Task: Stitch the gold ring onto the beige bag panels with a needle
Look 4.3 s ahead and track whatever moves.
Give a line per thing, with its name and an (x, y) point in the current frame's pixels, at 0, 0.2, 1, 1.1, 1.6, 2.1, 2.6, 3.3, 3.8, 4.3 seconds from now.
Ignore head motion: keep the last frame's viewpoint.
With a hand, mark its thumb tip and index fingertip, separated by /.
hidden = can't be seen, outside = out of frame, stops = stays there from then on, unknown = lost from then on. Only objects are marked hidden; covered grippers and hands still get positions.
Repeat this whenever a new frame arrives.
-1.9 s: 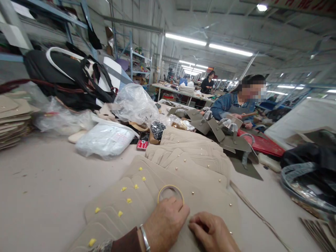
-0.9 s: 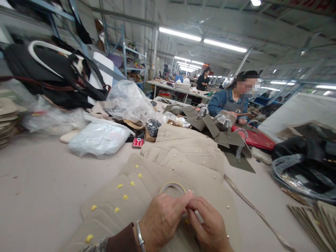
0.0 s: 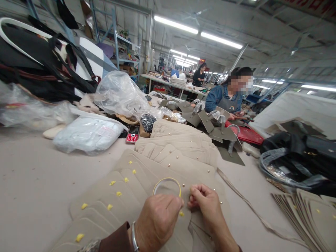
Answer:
yellow tape roll: (167, 191) (162, 181) (161, 189) (161, 189) (162, 189) (162, 188) (167, 188) (166, 190) (163, 186) (162, 187)
left hand: (177, 202)/(177, 210) (174, 196)/(173, 199) (165, 207)/(169, 212) (165, 207)/(169, 212) (165, 208)/(169, 211) (166, 207)/(169, 210) (173, 204)/(181, 201) (175, 204)/(177, 208) (171, 201)/(172, 206) (166, 201)/(172, 204)
right hand: (189, 186)/(190, 194) (186, 185)/(186, 191) (185, 198)/(186, 207) (184, 207)/(185, 216) (180, 214)/(178, 222) (184, 209)/(182, 211) (179, 209)/(177, 212) (186, 207)/(182, 210) (185, 187)/(185, 192) (183, 185)/(183, 190)

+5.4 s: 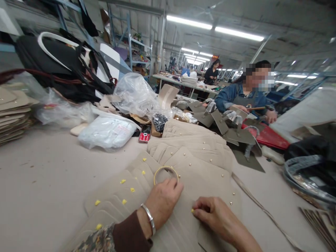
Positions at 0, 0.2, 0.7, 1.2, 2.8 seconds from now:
yellow tape roll: (166, 178) (168, 176) (118, 149) (58, 179) (58, 179)
stack of beige panels with yellow tabs: (134, 200) (134, 200) (136, 236) (121, 233) outside
left hand: (176, 192)/(179, 194) (178, 189)/(180, 192) (131, 158)/(134, 138) outside/(59, 220) outside/(83, 225)
right hand: (196, 207)/(195, 213) (199, 194)/(194, 193) (174, 194)/(173, 186) (157, 251)/(154, 198) outside/(192, 240)

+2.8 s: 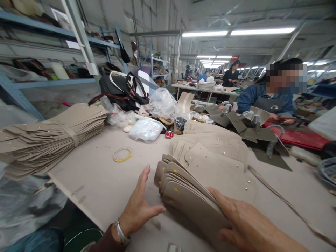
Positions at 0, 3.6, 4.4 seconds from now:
stack of beige panels with yellow tabs: (192, 200) (204, 220) (195, 209)
left hand: (161, 203)/(147, 167) (185, 200)/(200, 188) (182, 195)/(200, 189)

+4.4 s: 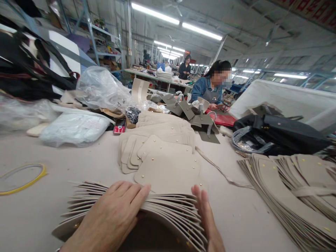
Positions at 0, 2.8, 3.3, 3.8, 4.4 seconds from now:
stack of beige panels with yellow tabs: (144, 217) hidden hidden outside (316, 181)

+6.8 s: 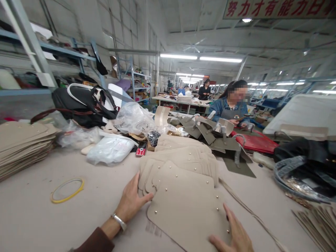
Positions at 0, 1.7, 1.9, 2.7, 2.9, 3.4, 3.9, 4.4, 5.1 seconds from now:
yellow tape roll: (68, 190) (68, 190) (65, 189) (166, 212) (167, 212) (169, 214) (186, 244) outside outside
beige panel with metal studs: (189, 209) (179, 189) (179, 195) (177, 225) (176, 225) (174, 232) (172, 238) stops
left hand: (149, 192)/(138, 172) (101, 185)/(103, 179) (73, 192)/(74, 195) (172, 229)/(173, 230) (171, 230)/(173, 231) (172, 232)/(174, 236) outside outside outside

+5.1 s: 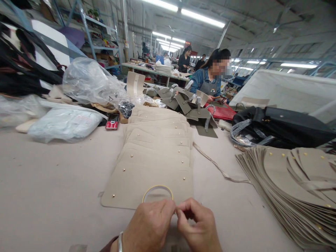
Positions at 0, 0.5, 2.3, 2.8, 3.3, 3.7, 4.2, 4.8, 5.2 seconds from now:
yellow tape roll: (158, 199) (161, 190) hidden (160, 198) (164, 190) (165, 184) (164, 187) (145, 178) (143, 190)
beige panel with metal studs: (148, 188) (148, 188) (148, 188) (148, 188) (148, 188) (148, 188) (148, 188) (144, 189) (139, 203)
left hand: (171, 212)/(173, 224) (171, 205)/(171, 208) unknown
right hand: (179, 210)/(178, 217) (186, 199)/(189, 207) (180, 179)/(177, 179) (178, 207)/(173, 212) (181, 199)/(182, 208) (188, 186)/(190, 193) (184, 185)/(187, 192) (186, 187)/(183, 191) (186, 205)/(186, 211)

